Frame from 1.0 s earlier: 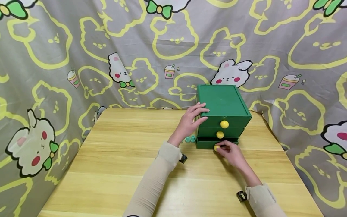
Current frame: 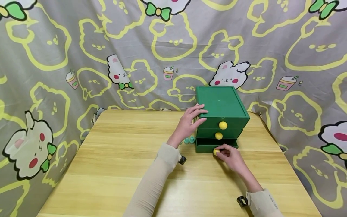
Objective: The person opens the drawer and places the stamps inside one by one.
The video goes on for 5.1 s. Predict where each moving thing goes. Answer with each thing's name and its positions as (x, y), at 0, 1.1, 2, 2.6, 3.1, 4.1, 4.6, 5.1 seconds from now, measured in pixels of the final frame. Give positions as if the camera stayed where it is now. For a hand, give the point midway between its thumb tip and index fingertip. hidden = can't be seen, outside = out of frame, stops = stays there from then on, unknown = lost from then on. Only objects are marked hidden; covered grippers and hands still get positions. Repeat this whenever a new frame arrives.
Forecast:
small teal stamp: hidden hidden hidden (180, 141) (180, 141) (179, 135) (183, 128) (190, 131)
left hand: (208, 116) (207, 116) (206, 116) (188, 117) (182, 133) (182, 136) (187, 129) (194, 133)
right hand: (217, 152) (217, 153) (217, 155) (218, 156) (218, 158) (219, 161) stops

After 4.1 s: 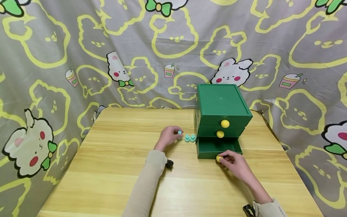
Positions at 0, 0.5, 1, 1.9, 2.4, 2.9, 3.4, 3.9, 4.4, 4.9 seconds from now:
small teal stamp: (179, 133) (183, 127) (190, 130) (201, 136) (202, 139) (203, 140) (204, 140) (204, 142) (205, 143) (206, 145)
left hand: (183, 134) (187, 128) (195, 131) (207, 137) (207, 140) (208, 141) (209, 142) (209, 143) (209, 145) (211, 147)

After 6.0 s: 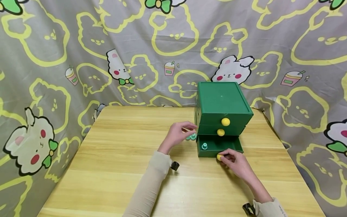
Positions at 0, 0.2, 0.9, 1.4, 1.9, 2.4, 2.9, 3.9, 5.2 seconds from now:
small teal stamp: (188, 138) (188, 138) (188, 136) (188, 135) (189, 133) (197, 140) (209, 146) (217, 143) (217, 145)
left hand: (197, 131) (190, 129) (189, 136) (190, 136) (191, 135) (199, 142) (211, 147) (220, 145) (220, 147)

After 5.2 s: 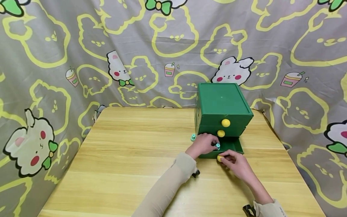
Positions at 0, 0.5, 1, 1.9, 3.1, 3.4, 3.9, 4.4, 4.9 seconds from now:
left hand: (220, 148) (220, 149) (220, 148) (205, 136) (195, 138) (195, 139) (195, 140) (196, 141) (198, 145)

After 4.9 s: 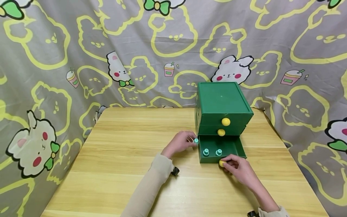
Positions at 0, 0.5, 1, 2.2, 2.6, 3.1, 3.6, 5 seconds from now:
small teal stamp: (196, 142) (197, 145) (198, 147) (211, 148) (215, 148) (218, 149) (219, 151) (219, 152)
left hand: (198, 144) (199, 147) (200, 150) (213, 151) (218, 152) (221, 153) (222, 155) (222, 156)

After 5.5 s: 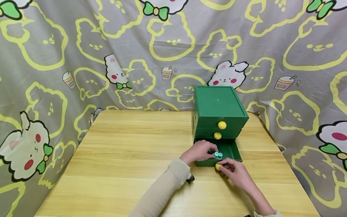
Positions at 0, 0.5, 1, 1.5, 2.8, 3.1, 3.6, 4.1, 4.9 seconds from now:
left hand: (218, 158) (218, 157) (218, 157) (217, 158) (218, 157) (218, 155) (224, 133) (209, 116) (208, 116)

